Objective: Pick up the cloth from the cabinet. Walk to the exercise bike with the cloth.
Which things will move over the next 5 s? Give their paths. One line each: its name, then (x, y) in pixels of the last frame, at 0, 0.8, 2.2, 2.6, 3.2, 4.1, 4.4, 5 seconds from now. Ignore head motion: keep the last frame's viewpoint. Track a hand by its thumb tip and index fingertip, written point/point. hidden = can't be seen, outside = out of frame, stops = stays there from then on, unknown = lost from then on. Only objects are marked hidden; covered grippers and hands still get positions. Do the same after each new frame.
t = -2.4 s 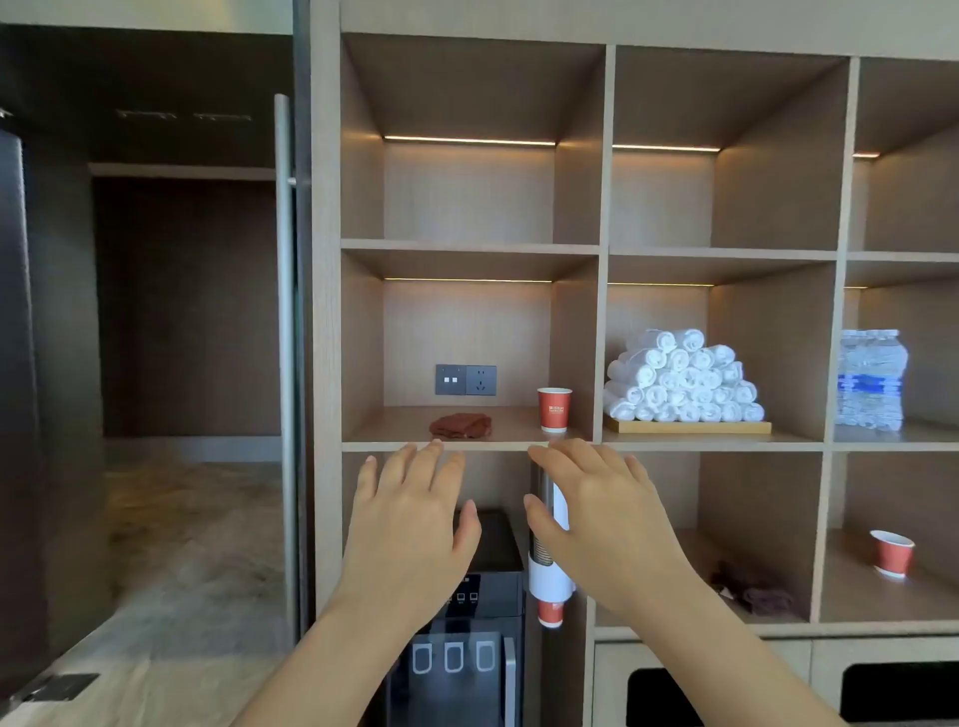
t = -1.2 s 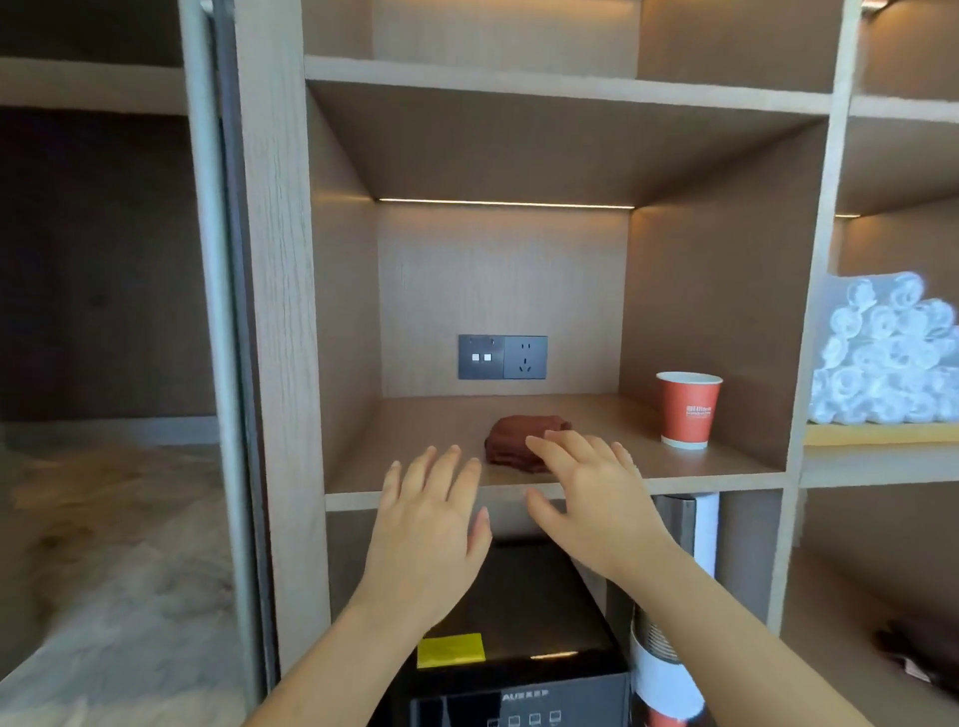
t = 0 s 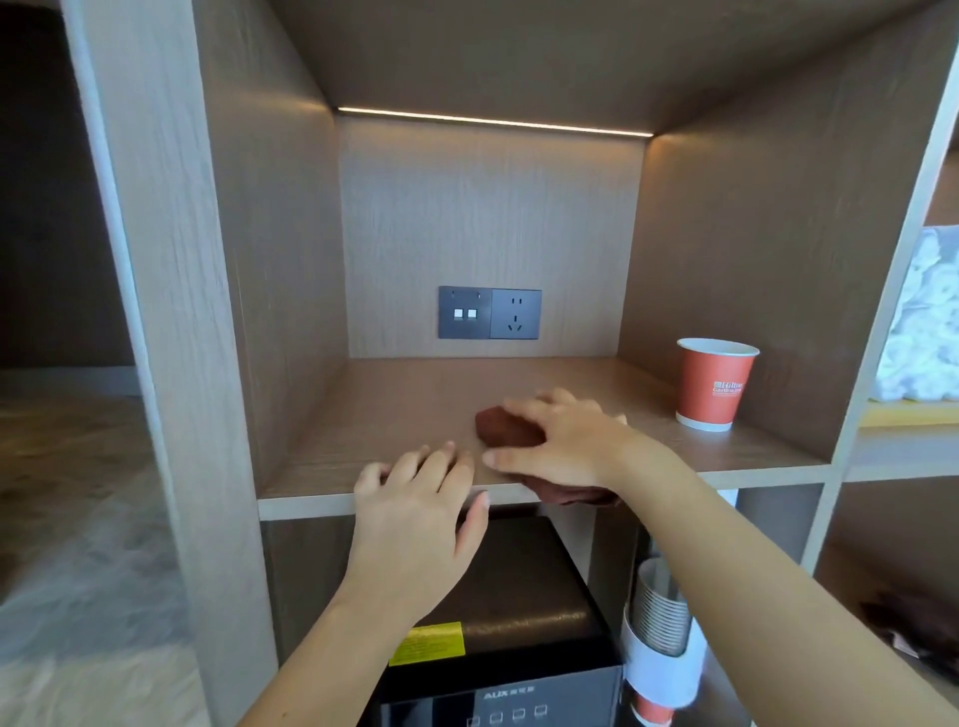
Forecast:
reddish-brown cloth: (524, 442) (533, 469) outside hidden hidden hidden hidden hidden
right hand: (482, 446)/(495, 400) (506, 464)/(498, 420) outside unknown

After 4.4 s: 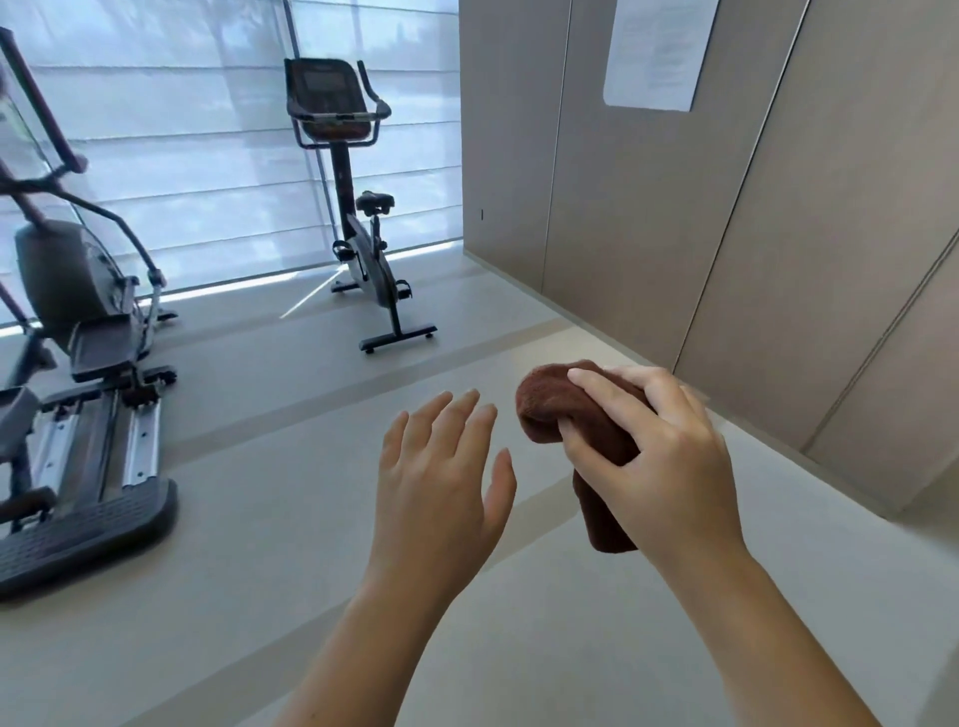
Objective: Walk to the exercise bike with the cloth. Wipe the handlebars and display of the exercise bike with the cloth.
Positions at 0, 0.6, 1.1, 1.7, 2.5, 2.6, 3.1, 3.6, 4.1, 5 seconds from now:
reddish-brown cloth: (587, 427) (465, 220) (346, 187) (300, 167) (256, 147) (255, 143) (266, 131) (277, 113) (272, 94) (286, 69)
left hand: (501, 458)/(486, 417) (421, 233)/(416, 226) (315, 194)/(313, 191) (275, 173)/(273, 170) (239, 151)/(239, 150) (238, 146)/(239, 146) (253, 138)/(255, 137) (264, 117)/(265, 117) (266, 101)/(268, 99) (279, 74)/(279, 65)
right hand: (564, 420)/(577, 372) (454, 214)/(460, 199) (338, 185)/(342, 173) (294, 166)/(298, 154) (251, 147)/(254, 138) (250, 143)/(254, 135) (262, 130)/(267, 124) (274, 113)/(278, 107) (269, 91)/(273, 87) (285, 62)/(285, 55)

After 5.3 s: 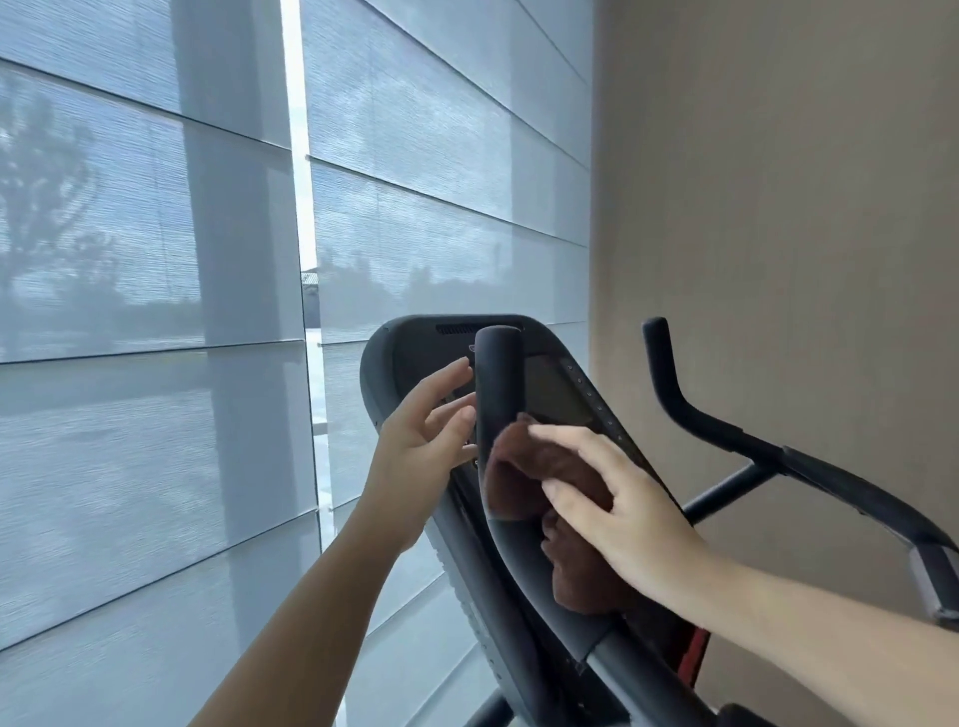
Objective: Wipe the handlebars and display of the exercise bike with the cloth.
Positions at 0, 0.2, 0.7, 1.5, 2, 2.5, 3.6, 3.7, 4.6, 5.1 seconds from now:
reddish-brown cloth: (548, 502) (532, 446) (522, 428) (510, 490) (500, 444) (501, 413) (483, 490) (482, 445) (478, 455) (484, 513)
left hand: (470, 406)/(481, 357) (476, 401)/(490, 360) (468, 405)/(481, 365) (466, 417)/(478, 366) (453, 421)/(481, 372) (456, 426)/(480, 370) (433, 441)/(438, 447) (434, 441)/(437, 449) (433, 440)/(435, 452) (431, 445)/(434, 456)
right hand: (535, 480)/(513, 431) (530, 400)/(521, 355) (517, 386)/(518, 342) (498, 451)/(489, 391) (497, 404)/(496, 342) (499, 381)/(499, 320) (481, 492)/(487, 438) (481, 427)/(489, 373) (482, 448)/(481, 382) (491, 520)/(484, 448)

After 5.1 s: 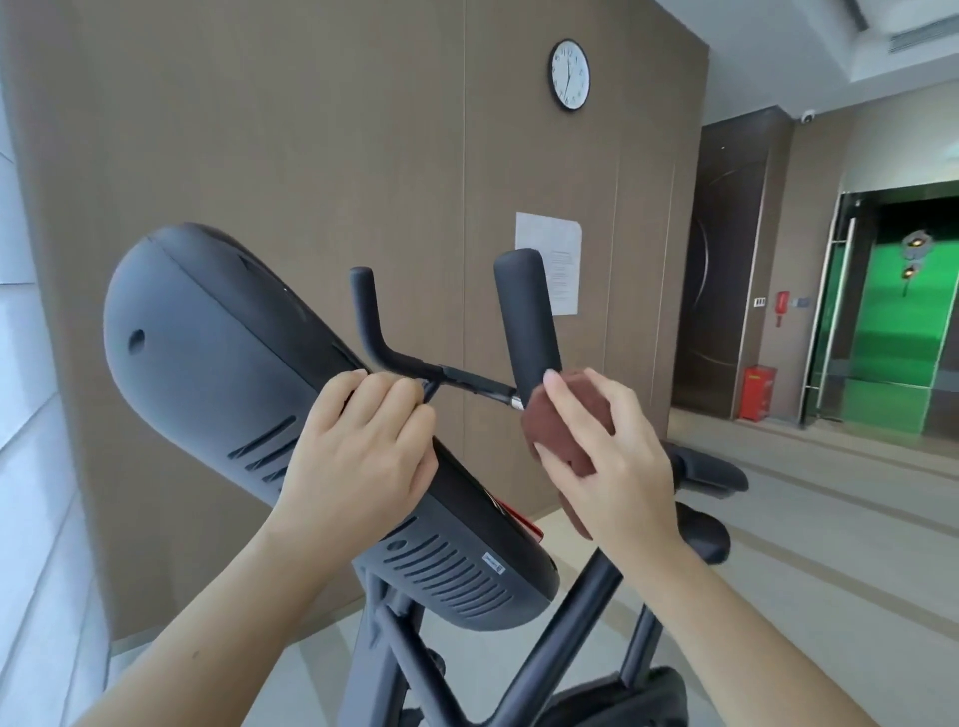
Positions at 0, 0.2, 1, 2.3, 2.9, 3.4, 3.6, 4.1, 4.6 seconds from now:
reddish-brown cloth: (562, 426) (556, 377) (674, 449) (712, 457) (711, 458) (665, 462) (701, 470) (739, 467) (749, 461)
left hand: (410, 412)/(397, 431) (423, 375)/(421, 383) (557, 415)/(521, 335) (631, 443)/(594, 428) (617, 464)/(609, 441) (623, 471)/(609, 444) (613, 479)/(610, 443) (634, 494)/(623, 439) (654, 477)/(648, 449)
right hand: (536, 440)/(547, 369) (528, 369)/(547, 290) (635, 460)/(613, 417) (690, 473)/(665, 439) (680, 468)/(655, 430) (652, 463)/(624, 437) (685, 470)/(655, 446) (719, 478)/(687, 447) (729, 467)/(706, 446)

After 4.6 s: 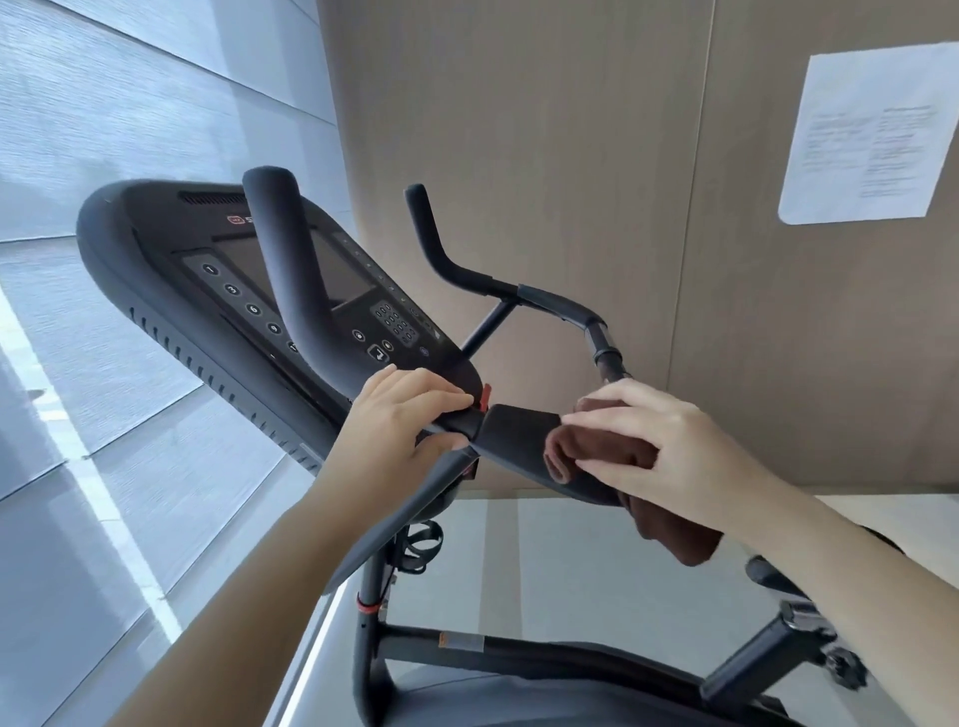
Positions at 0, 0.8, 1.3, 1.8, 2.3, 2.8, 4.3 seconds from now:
reddish-brown cloth: (629, 465) (555, 459) (542, 440) (641, 489) (672, 460) (669, 431) (647, 407)
left hand: (460, 435)/(466, 401) (465, 438)/(468, 402) (456, 423)/(465, 399) (459, 428)/(462, 409) (510, 452)/(473, 419) (504, 469)/(478, 425) (670, 445)/(629, 443)
right hand: (578, 460)/(558, 422) (517, 454)/(543, 403) (519, 408)/(542, 385) (589, 421)/(591, 409) (609, 446)/(589, 426) (610, 442)/(590, 420) (640, 397)/(602, 379)

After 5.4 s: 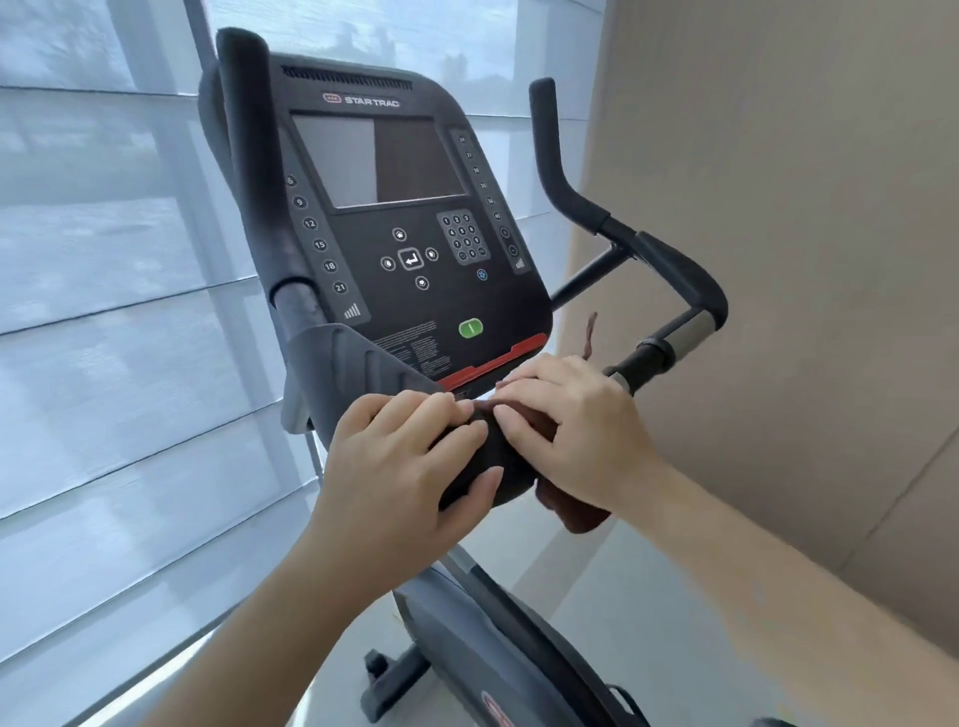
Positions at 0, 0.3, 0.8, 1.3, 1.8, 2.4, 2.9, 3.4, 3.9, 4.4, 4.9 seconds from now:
reddish-brown cloth: (551, 457) (593, 438) (543, 408) (554, 417) (588, 403) (625, 375) (662, 347) (692, 330) (696, 327) (691, 350) (696, 347)
left hand: (489, 454)/(470, 437) (520, 467)/(488, 443) (521, 455)/(484, 440) (513, 450)/(481, 441) (514, 451)/(484, 440) (547, 440)/(508, 443) (612, 415)/(611, 390) (641, 388)/(640, 370) (643, 389)/(646, 366) (649, 382)/(652, 360) (645, 390)/(650, 364)
right hand: (498, 399)/(492, 403) (521, 377)/(530, 395) (529, 393)/(521, 396) (538, 413)/(516, 393) (595, 363)/(573, 354) (627, 344)/(604, 340) (667, 322)/(651, 311) (690, 307)/(675, 299) (690, 301)/(672, 302) (657, 329)/(636, 325) (661, 327)/(640, 320)

